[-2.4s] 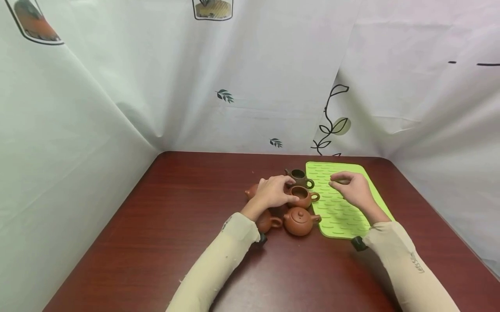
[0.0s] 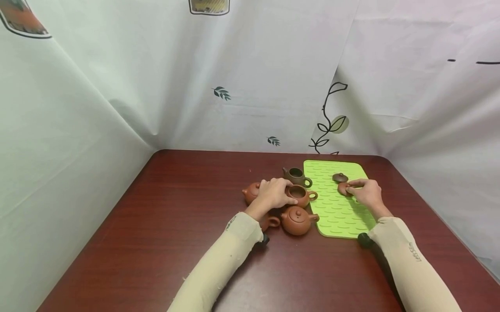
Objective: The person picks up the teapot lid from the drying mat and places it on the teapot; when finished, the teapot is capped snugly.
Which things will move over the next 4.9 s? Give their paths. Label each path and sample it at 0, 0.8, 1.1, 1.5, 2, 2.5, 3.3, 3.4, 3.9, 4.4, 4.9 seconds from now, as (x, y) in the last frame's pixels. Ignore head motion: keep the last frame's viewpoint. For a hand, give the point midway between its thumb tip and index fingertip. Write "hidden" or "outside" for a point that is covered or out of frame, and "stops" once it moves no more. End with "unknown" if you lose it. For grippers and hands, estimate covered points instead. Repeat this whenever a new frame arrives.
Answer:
reddish-brown clay teapot lid: (345, 189) (343, 188) (338, 186) (332, 185) (323, 185) (313, 186) (300, 190) stops
right hand: (348, 188) (345, 186) (340, 184) (333, 182) (324, 183) (314, 184) (301, 189) (300, 189) stops

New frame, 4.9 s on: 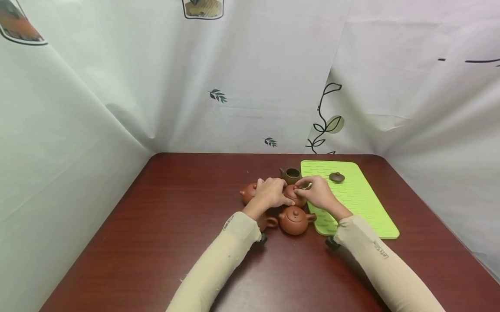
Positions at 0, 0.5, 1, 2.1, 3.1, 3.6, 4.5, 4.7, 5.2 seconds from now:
dark brown teapot lid: (337, 178) (337, 178) hidden (336, 178) (330, 177) (314, 173) (299, 170) (297, 169) (292, 171)
left hand: (288, 197) (283, 180) (284, 171) (285, 175) stops
right hand: (293, 190) (305, 180) (324, 169) (336, 176) (330, 175) (313, 172) (299, 169) (297, 168) (292, 170)

